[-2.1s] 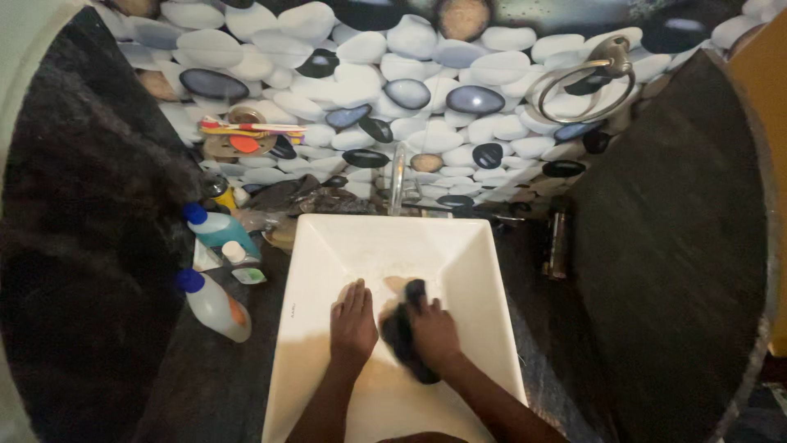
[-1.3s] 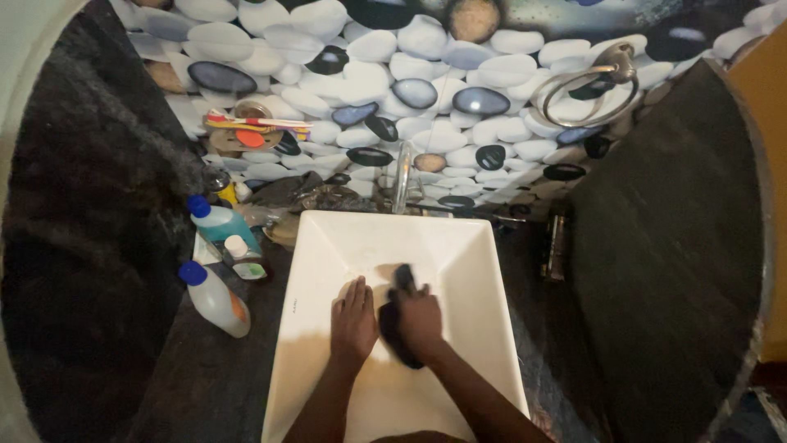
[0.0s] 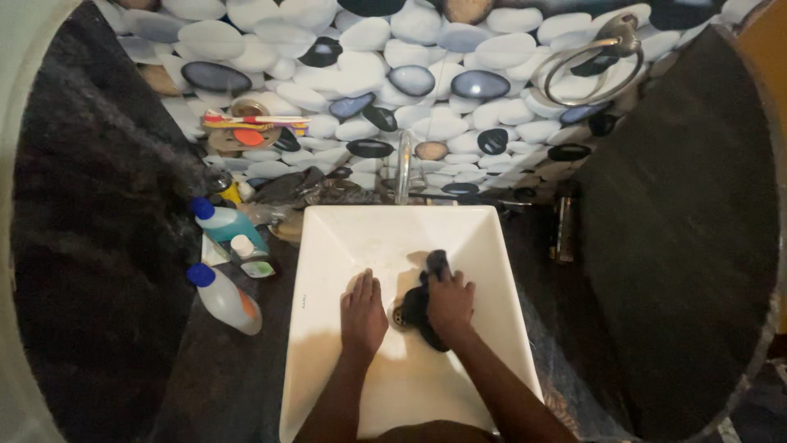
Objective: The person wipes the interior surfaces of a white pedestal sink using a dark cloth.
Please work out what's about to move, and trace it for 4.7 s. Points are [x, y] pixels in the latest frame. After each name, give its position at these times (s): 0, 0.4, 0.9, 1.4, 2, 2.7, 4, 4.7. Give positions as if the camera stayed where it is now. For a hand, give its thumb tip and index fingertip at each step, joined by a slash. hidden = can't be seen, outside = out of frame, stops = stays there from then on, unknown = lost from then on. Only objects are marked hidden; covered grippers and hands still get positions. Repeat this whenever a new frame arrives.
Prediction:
dark cloth: [430, 303] [413, 309] [410, 310] [413, 308] [407, 311] [415, 311] [427, 308] [407, 310]
right hand: [437, 299]/[435, 282] [416, 305]/[414, 283] [412, 311]/[410, 292] [417, 305]/[416, 286] [413, 313]/[408, 293] [423, 306]/[417, 291] [429, 299]/[430, 277] [406, 315]/[402, 294]

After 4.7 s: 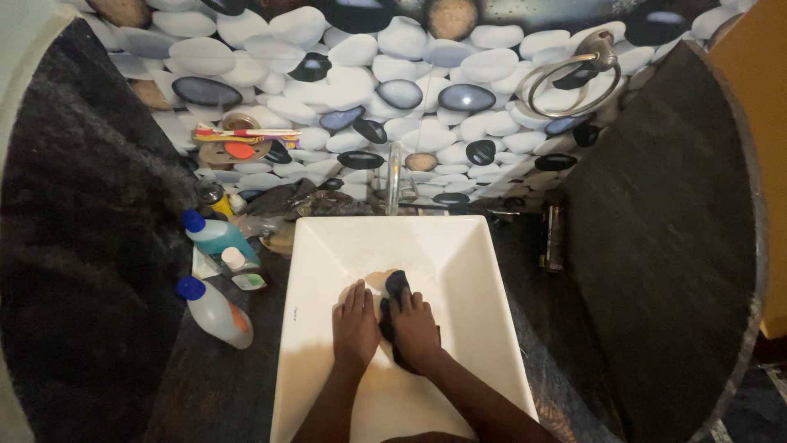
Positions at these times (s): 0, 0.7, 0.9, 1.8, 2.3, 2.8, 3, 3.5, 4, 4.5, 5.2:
dark cloth: [401, 320] [418, 316] [417, 317] [422, 314] [415, 320] [412, 320] [417, 318] [421, 316] [408, 323] [367, 309] [369, 311]
left hand: [371, 320]/[365, 291] [369, 317]/[366, 290] [368, 315]/[366, 290] [368, 318]/[365, 291] [367, 317]/[364, 293] [368, 316]/[365, 291] [367, 315]/[365, 291] [367, 316]/[365, 291] [430, 315]/[420, 286] [373, 307]/[367, 289] [380, 309]/[372, 293]
right hand: [400, 325]/[396, 304] [425, 312]/[421, 292] [420, 315]/[416, 294] [429, 306]/[424, 289] [421, 317]/[416, 297] [420, 315]/[412, 299] [421, 309]/[419, 294] [426, 307]/[424, 289] [438, 292]/[427, 286] [452, 285]/[439, 281] [451, 293]/[448, 275]

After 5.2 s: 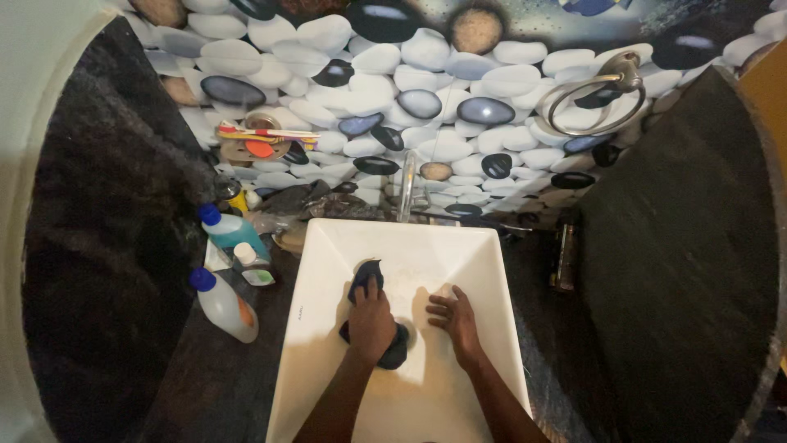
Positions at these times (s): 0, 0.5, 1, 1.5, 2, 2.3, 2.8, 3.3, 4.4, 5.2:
dark cloth: [373, 316] [379, 322] [398, 331] [404, 334] [377, 319] [382, 324] [385, 322] [370, 317] [370, 317] [398, 331]
left hand: [384, 316]/[378, 299] [393, 325]/[384, 299] [414, 329]/[412, 298] [422, 342]/[424, 313] [394, 317]/[390, 298] [396, 322]/[400, 294] [407, 333]/[406, 306] [386, 318]/[375, 286] [375, 319]/[374, 297] [414, 330]/[418, 307]
right hand: [456, 304]/[454, 286] [454, 301]/[456, 286] [451, 300]/[446, 289] [447, 304]/[438, 294] [440, 307]/[431, 301] stops

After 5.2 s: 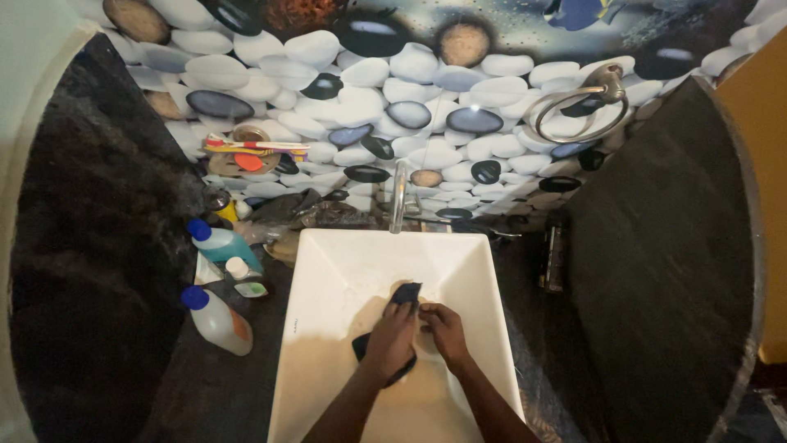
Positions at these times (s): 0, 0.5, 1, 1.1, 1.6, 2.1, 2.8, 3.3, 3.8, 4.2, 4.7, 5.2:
dark cloth: [391, 336] [401, 338] [401, 334] [402, 334] [422, 318] [428, 312] [406, 314] [394, 318] [399, 319] stops
left hand: [407, 335]/[410, 311] [416, 339]/[420, 320] [415, 321]/[410, 300] [411, 310]/[406, 289] [375, 317]/[363, 295] [374, 324]/[363, 301] stops
right hand: [428, 314]/[421, 310] [432, 313]/[422, 308] [421, 312]/[419, 294] [420, 307]/[417, 290] [428, 317]/[425, 305] [423, 320]/[423, 298] [395, 329]/[401, 303] [391, 334]/[392, 312] [393, 333]/[394, 309] [400, 332]/[402, 304] [398, 330]/[396, 308] [397, 336]/[397, 311]

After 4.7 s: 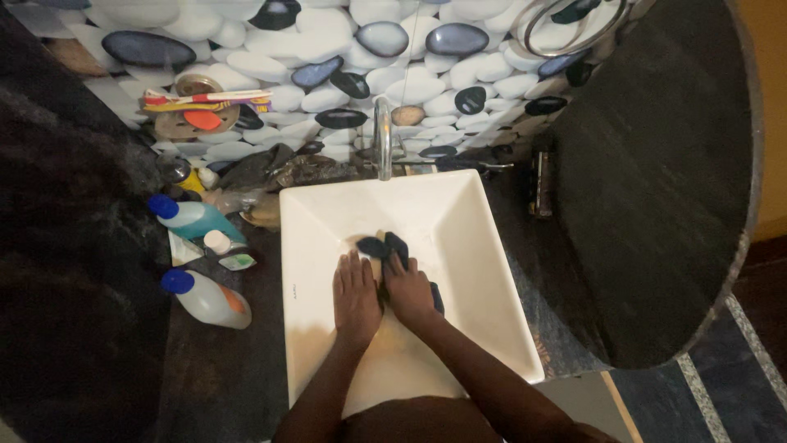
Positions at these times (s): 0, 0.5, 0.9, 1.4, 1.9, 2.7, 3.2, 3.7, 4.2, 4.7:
dark cloth: [400, 272] [401, 273] [420, 265] [415, 268] [395, 270] [396, 275] [392, 277] [376, 275] stops
left hand: [373, 284]/[363, 259] [373, 285]/[361, 261] [373, 286]/[361, 261] [374, 282]/[360, 258] [411, 288]/[403, 249] [405, 288]/[399, 259] [398, 284]/[390, 255] [395, 283]/[388, 264] [386, 282]/[377, 258] [389, 290]/[383, 259]
right hand: [398, 283]/[393, 261] [398, 288]/[394, 264] [414, 276]/[409, 248] [406, 280]/[406, 257] [429, 248]/[409, 245] [431, 255]/[415, 255] [402, 372]/[392, 389] [397, 287]/[405, 263] [408, 296]/[419, 258] [412, 293]/[417, 257]

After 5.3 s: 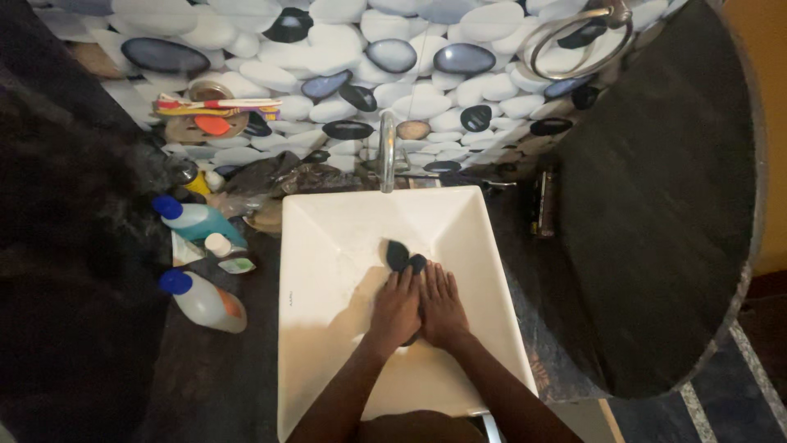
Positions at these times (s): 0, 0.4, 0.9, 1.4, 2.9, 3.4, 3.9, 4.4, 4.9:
dark cloth: [403, 288] [378, 290] [428, 279] [405, 272] [406, 280] [400, 278] [402, 276] [402, 279] [405, 284]
left hand: [408, 303]/[406, 269] [387, 289]/[378, 266] [377, 296]/[364, 268] [374, 298]/[364, 269] [376, 300]/[365, 269] [376, 304]/[365, 268] [375, 301]/[364, 269] [380, 296]/[368, 269] [381, 298]/[366, 269]
right hand: [410, 312]/[421, 270] [400, 298]/[406, 266] [422, 283]/[429, 254] [400, 291]/[395, 270] [394, 295]/[395, 268] [386, 294]/[379, 271] [392, 289]/[393, 266] [388, 293]/[392, 273] [395, 296]/[399, 277]

